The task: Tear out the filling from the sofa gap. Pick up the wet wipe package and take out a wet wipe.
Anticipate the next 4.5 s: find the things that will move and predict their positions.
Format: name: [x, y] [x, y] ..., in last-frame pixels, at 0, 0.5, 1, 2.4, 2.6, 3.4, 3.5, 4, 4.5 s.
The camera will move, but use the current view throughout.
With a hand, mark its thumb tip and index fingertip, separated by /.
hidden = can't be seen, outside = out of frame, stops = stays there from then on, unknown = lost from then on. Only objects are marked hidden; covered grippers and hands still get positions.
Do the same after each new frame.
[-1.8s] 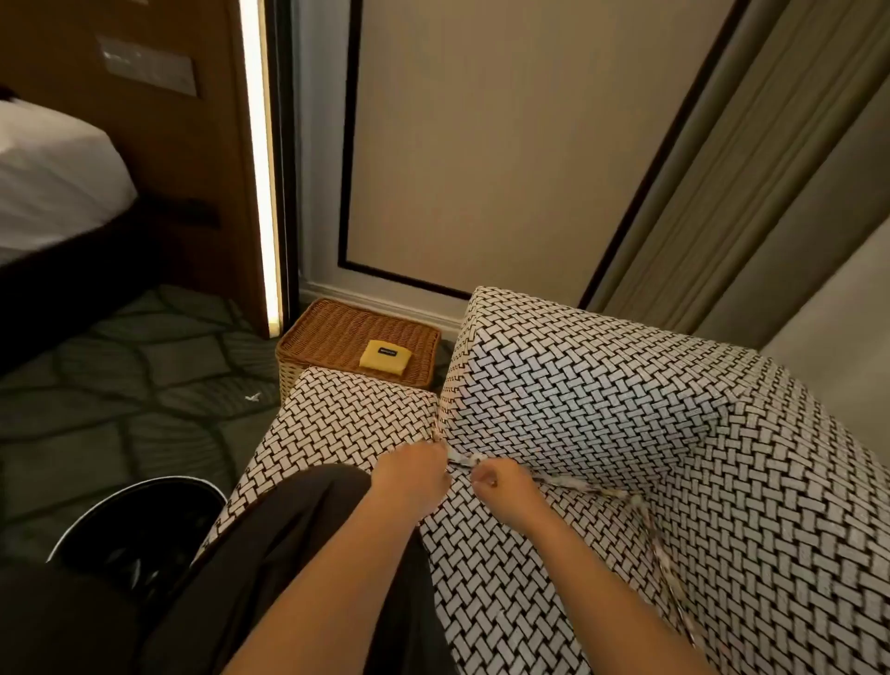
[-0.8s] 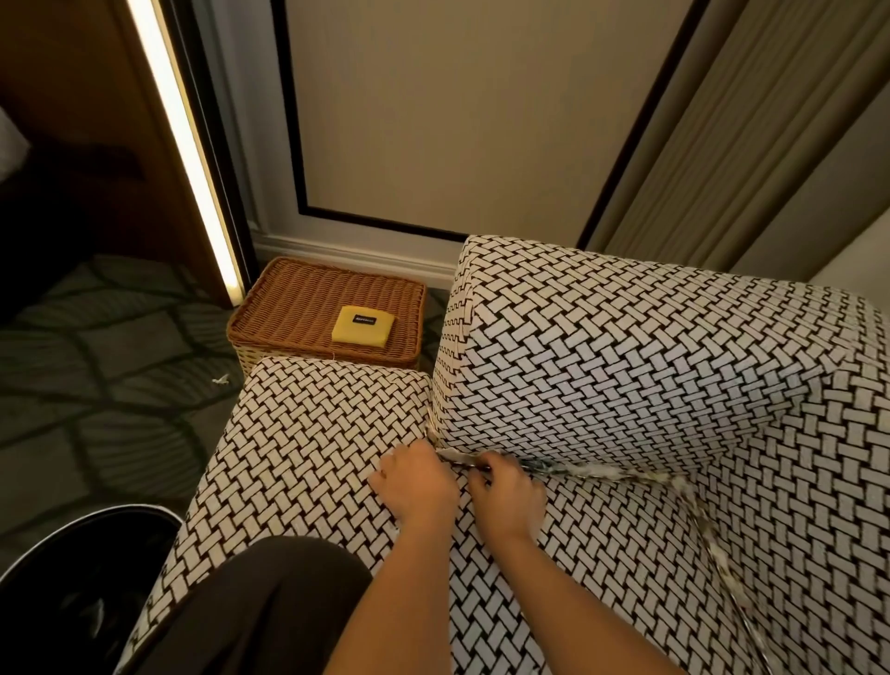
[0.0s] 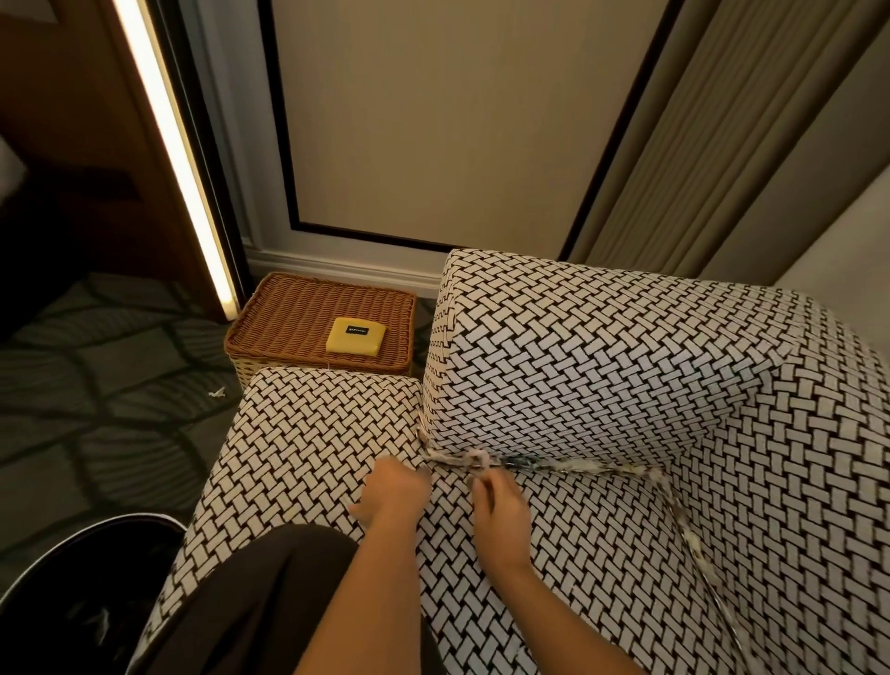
yellow zip pouch with black label: [356, 337] [356, 337] [356, 337] [351, 339] [330, 325] [314, 403] [302, 401] [319, 444] [368, 460]
left hand: [426, 466]/[413, 481] [420, 481]/[413, 494] [311, 411]/[316, 418] [312, 354]/[311, 370] [310, 355]/[309, 363] [278, 399]/[258, 400] [267, 386]/[249, 391] [268, 357]/[276, 396] [382, 440]/[390, 448]
right hand: [474, 482]/[468, 490] [431, 463]/[417, 480] [345, 405]/[338, 424] [364, 355]/[374, 353] [348, 335]/[353, 337] [332, 431]/[336, 419] [321, 433]/[325, 418] [345, 494]/[346, 477] [441, 407]/[407, 475]

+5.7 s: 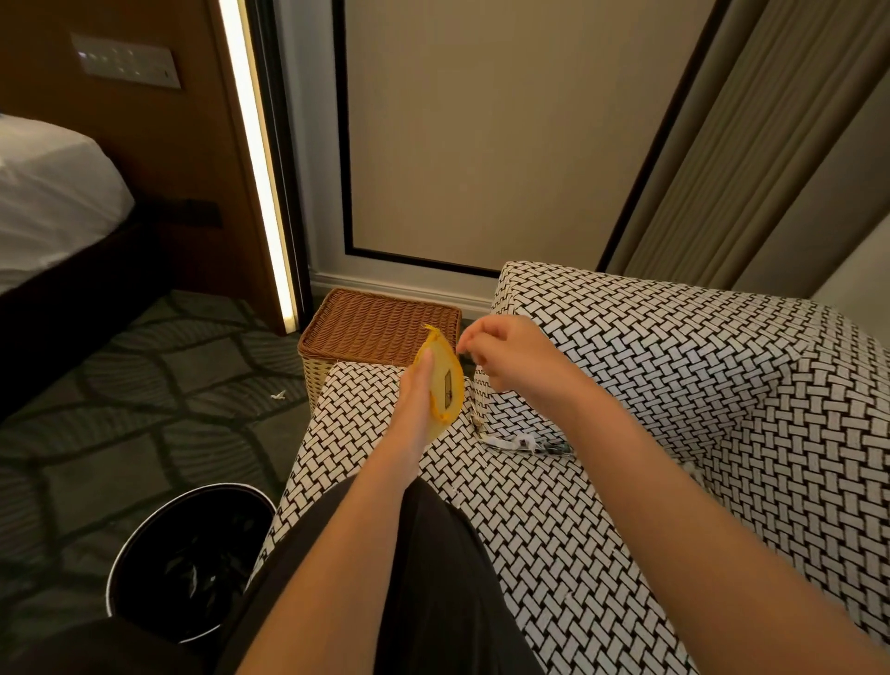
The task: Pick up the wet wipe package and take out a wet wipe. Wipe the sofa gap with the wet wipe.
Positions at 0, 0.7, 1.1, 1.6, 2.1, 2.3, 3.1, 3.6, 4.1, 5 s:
yellow zip pouch with black label: [441, 383] [426, 399] [419, 393] [419, 398] [417, 396] [423, 396] [448, 400] [444, 401] [445, 402] [455, 412]
left hand: [432, 346]/[431, 354] [421, 355]/[409, 383] [408, 351]/[395, 381] [398, 358]/[400, 385] [398, 354]/[397, 378] [408, 351]/[410, 378] [436, 357]/[448, 377] [434, 361]/[446, 383] [436, 361]/[444, 384] [459, 378]/[445, 395]
right hand: [467, 343]/[454, 353] [477, 354]/[463, 348] [470, 435]/[474, 428] [470, 420]/[477, 424] [475, 416]/[475, 428] [483, 395]/[480, 406] [500, 452]/[493, 438] [489, 452]/[496, 446] [493, 439]/[495, 445] [526, 391]/[510, 387]

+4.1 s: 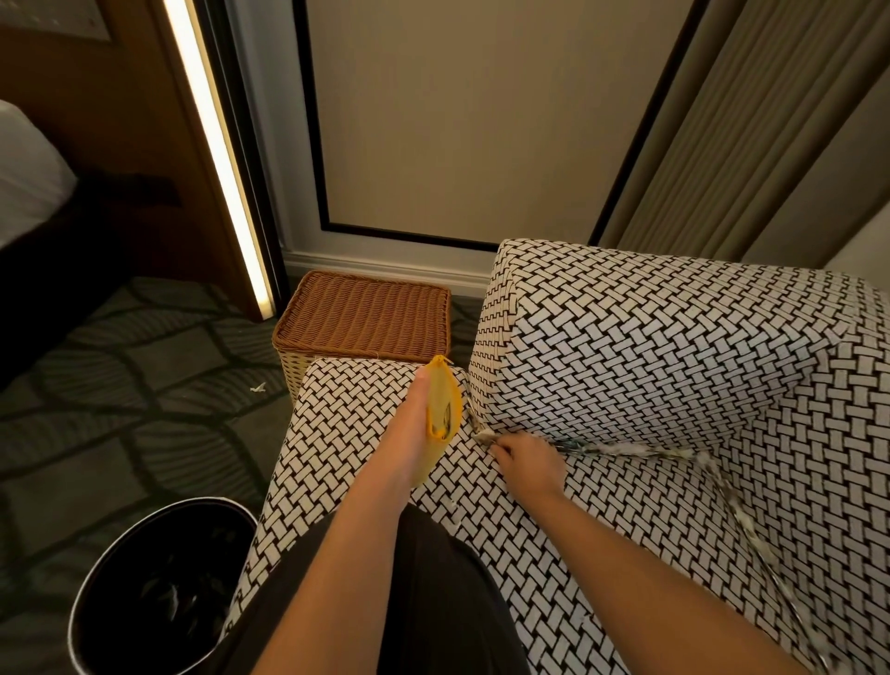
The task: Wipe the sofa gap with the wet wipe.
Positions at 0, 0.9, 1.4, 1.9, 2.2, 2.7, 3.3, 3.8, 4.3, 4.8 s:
yellow zip pouch with black label: [439, 413] [452, 422] [460, 428] [459, 428] [459, 423] [469, 428] [473, 430] [483, 447] stops
left hand: [427, 367]/[438, 389] [455, 385]/[439, 400] [468, 395]/[432, 388] [467, 396]/[429, 392] [466, 395]/[426, 386] [483, 389]/[450, 388] [499, 387]/[465, 393] [496, 414]/[463, 401] [491, 408]/[464, 404] [491, 407]/[462, 403]
right hand: [493, 440]/[495, 445] [533, 394]/[514, 390] [527, 460]/[527, 437] [516, 452]/[525, 448] [514, 451]/[523, 452] [525, 456]/[520, 464] [496, 413]/[482, 441] [559, 455]/[551, 449] [538, 450]/[550, 443] [532, 445]/[542, 444]

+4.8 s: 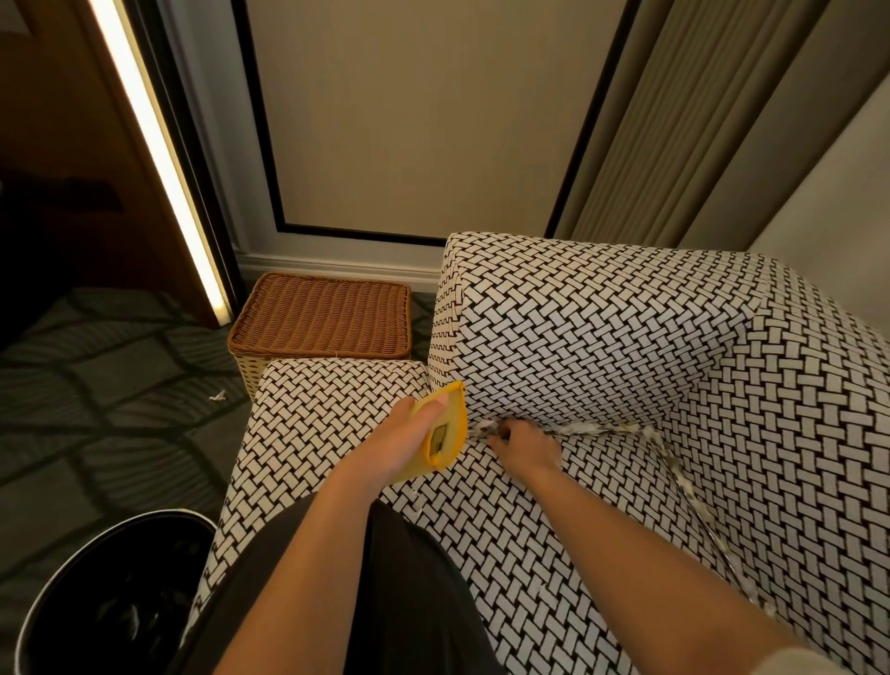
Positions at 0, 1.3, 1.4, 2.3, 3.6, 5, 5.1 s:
left hand: [443, 394]/[418, 394] [449, 391]/[436, 405] [447, 391]/[431, 402] [448, 394]/[434, 406] [454, 395]/[442, 414] [459, 399]/[441, 423] [460, 400]/[440, 424]
right hand: [489, 431]/[500, 429] [468, 410]/[452, 404] [488, 414]/[475, 404] [502, 426]/[523, 429] [506, 434]/[493, 418] [511, 441]/[508, 448] [514, 439]/[508, 453]

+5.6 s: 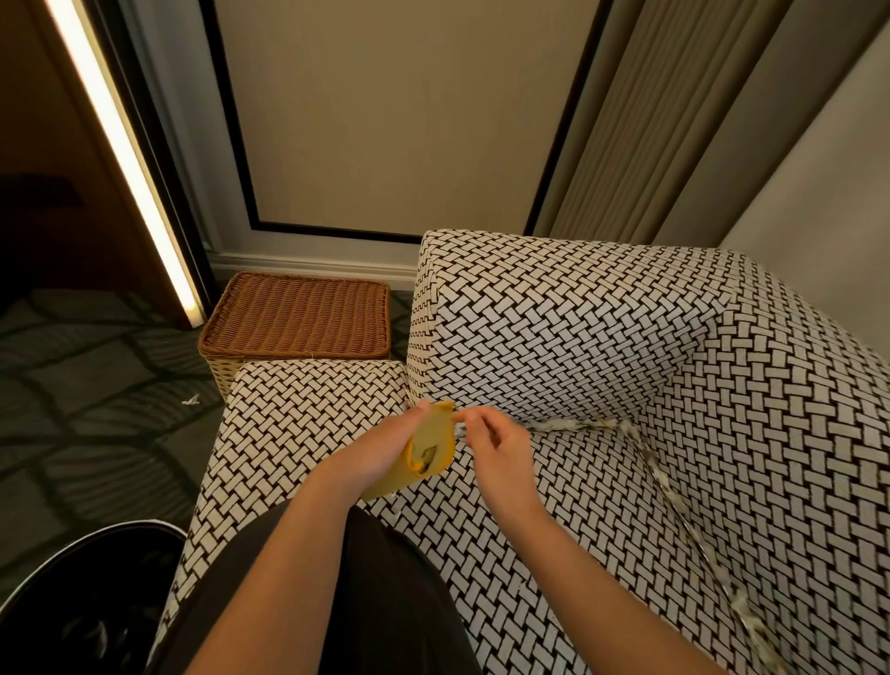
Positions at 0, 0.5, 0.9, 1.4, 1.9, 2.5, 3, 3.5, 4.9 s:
yellow zip pouch with black label: [421, 450] [421, 451] [419, 451] [419, 452] [427, 454] [503, 494] [491, 487] stops
left hand: [435, 393]/[429, 421] [437, 400]/[418, 422] [436, 401]/[417, 429] [436, 398]/[423, 429] [447, 402]/[434, 431] [503, 442]/[526, 480] [493, 453]/[447, 452] [487, 460]/[447, 450] [489, 440]/[462, 454]
right hand: [467, 412]/[448, 422] [519, 436]/[534, 419] [515, 429]/[528, 425] [517, 432]/[522, 428] [527, 429]/[520, 436] [523, 443]/[511, 458] [544, 449]/[554, 431] [530, 429]/[542, 429] [512, 440]/[500, 452]

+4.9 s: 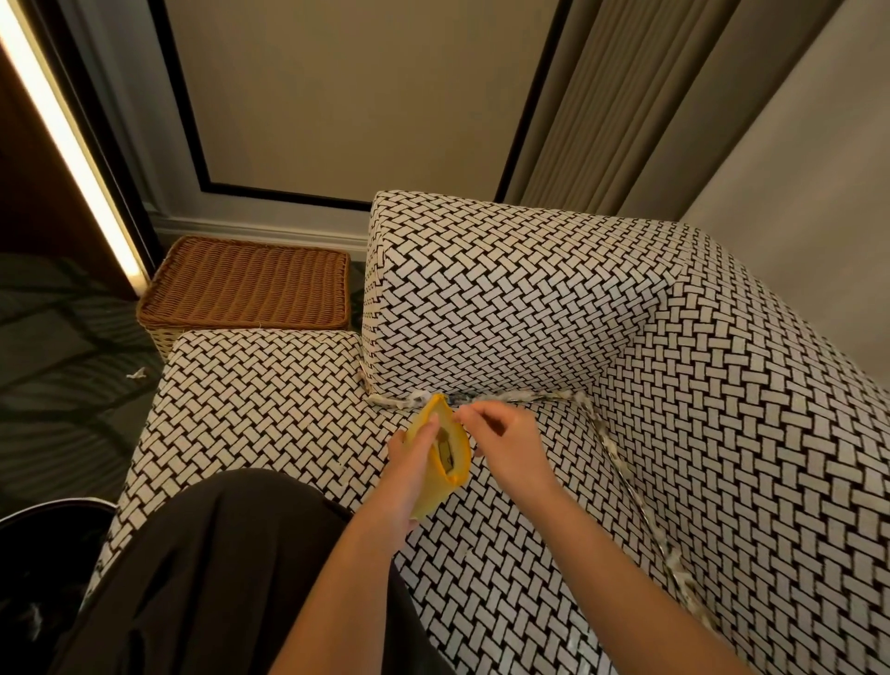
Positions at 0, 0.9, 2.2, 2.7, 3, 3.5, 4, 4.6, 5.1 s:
left hand: [437, 409]/[414, 424] [431, 417]/[411, 429] [437, 419]/[415, 428] [437, 419]/[417, 431] [442, 414]/[417, 430] [439, 419]/[417, 431] [442, 421]/[428, 438] stops
right hand: [460, 409]/[447, 421] [502, 397]/[518, 399] [499, 404]/[503, 393] [503, 399]/[510, 398] [513, 404]/[517, 403] [505, 411]/[501, 421] [498, 421]/[474, 421] [518, 409]/[536, 399] [507, 405]/[529, 403]

